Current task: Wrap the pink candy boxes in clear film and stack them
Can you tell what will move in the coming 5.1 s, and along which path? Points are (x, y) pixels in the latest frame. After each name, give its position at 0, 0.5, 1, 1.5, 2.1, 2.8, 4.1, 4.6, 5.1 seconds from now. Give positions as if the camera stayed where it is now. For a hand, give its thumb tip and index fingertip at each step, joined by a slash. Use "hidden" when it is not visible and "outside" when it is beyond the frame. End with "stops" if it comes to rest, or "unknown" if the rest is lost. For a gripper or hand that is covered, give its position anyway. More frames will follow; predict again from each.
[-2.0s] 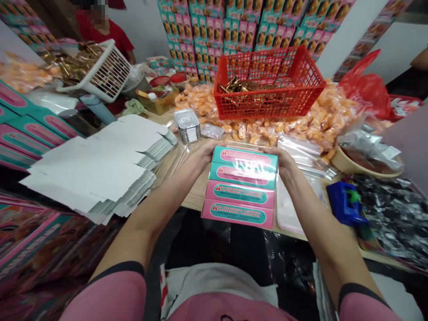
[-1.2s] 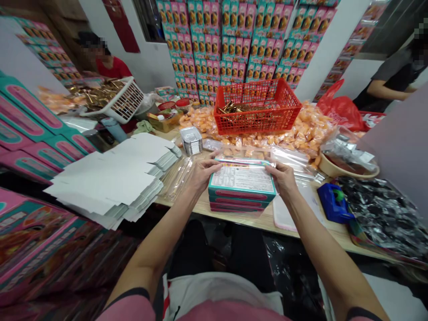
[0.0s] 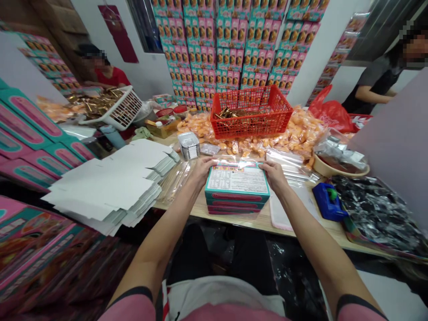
film-wrapped bundle of pink and teal candy boxes: (237, 187) (237, 187) (238, 188) (239, 184) (240, 167) (236, 185) (236, 184) (235, 188) (235, 188)
left hand: (221, 164)/(218, 162) (226, 162)/(223, 163) (224, 161)/(220, 164) (223, 159)/(220, 162) (222, 142)/(221, 142) (216, 200)/(219, 197) (216, 202)/(219, 197) (209, 226)/(212, 232) (208, 246)/(208, 246)
right hand: (258, 166)/(260, 165) (259, 166)/(258, 164) (255, 164)/(257, 166) (257, 163)/(260, 165) (258, 146)/(264, 147) (256, 205)/(257, 205) (229, 200)/(231, 203) (226, 221)/(228, 232) (206, 243)/(208, 242)

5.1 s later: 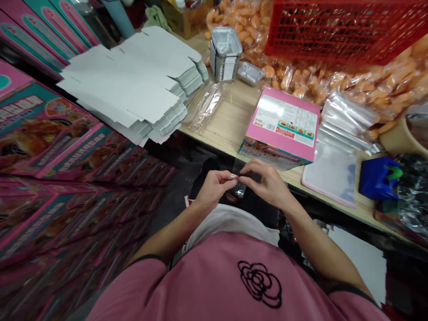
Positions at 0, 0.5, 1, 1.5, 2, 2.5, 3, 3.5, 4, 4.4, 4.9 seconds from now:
left hand: (241, 183)/(240, 182) (231, 188)/(237, 187) (238, 165)/(239, 166) (238, 172)/(235, 170) (238, 170)/(235, 170) (248, 155)/(247, 154) (257, 138)/(251, 140) (257, 137)/(252, 140) (256, 143)/(254, 128) (252, 130)/(246, 133) (252, 128)/(246, 133)
right hand: (239, 180)/(240, 178) (234, 180)/(234, 182) (244, 188)/(245, 196) (305, 251)/(310, 263) (287, 191)/(291, 186) (303, 169)/(304, 174) (304, 159)/(307, 157) (279, 147)/(280, 147) stops

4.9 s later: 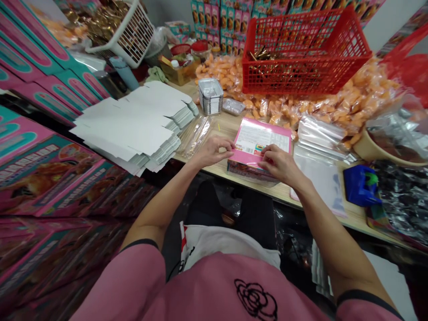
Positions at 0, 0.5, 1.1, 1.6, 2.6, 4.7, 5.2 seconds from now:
film-wrapped bundle of pink and teal candy boxes: (261, 148) (262, 147) (261, 147) (261, 146) (261, 146) (260, 162) (225, 155)
left hand: (235, 153)/(230, 157) (233, 151)/(229, 155) (229, 145)/(229, 146) (250, 184)/(255, 165) (246, 175)/(250, 159) (215, 161)/(225, 156) (211, 226)/(171, 197)
right hand: (260, 163)/(264, 166) (260, 162)/(265, 166) (260, 161)/(264, 166) (260, 160)/(263, 165) (287, 168)/(292, 174) (292, 184)/(287, 167) (246, 195)/(239, 171)

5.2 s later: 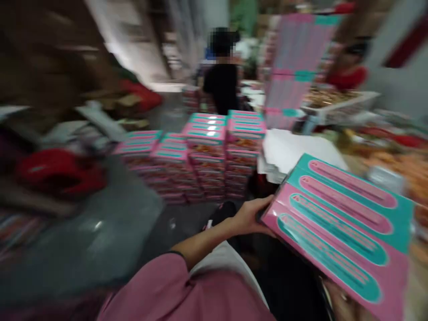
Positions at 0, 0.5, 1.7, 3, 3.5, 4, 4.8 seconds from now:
film-wrapped bundle of pink and teal candy boxes: (341, 227) (146, 198) hidden hidden hidden hidden hidden
left hand: (276, 242)/(278, 198) (127, 285)/(56, 271) unknown
right hand: (322, 277)/(339, 255) (183, 234)/(185, 215) outside (167, 241)/(170, 238) unknown

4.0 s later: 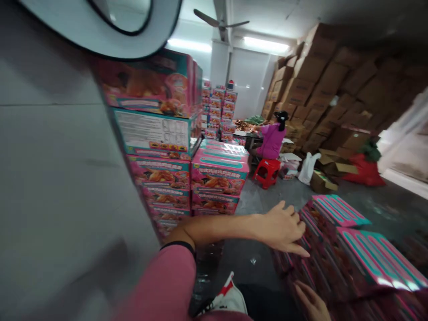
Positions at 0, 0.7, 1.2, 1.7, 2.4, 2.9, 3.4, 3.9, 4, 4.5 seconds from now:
left hand: (313, 260)/(297, 228) (425, 281)/(412, 269) outside outside unknown

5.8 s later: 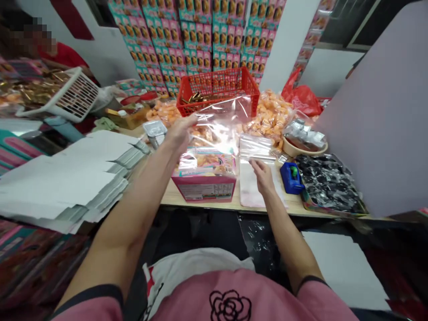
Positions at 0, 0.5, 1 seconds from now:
clear plastic film bag: (219, 129) (200, 116) (192, 136)
left hand: (202, 118)/(206, 119) (181, 110)/(185, 111) (186, 131)/(185, 133)
right hand: (252, 161)/(250, 162) (226, 140)/(236, 130) (226, 157)/(229, 155)

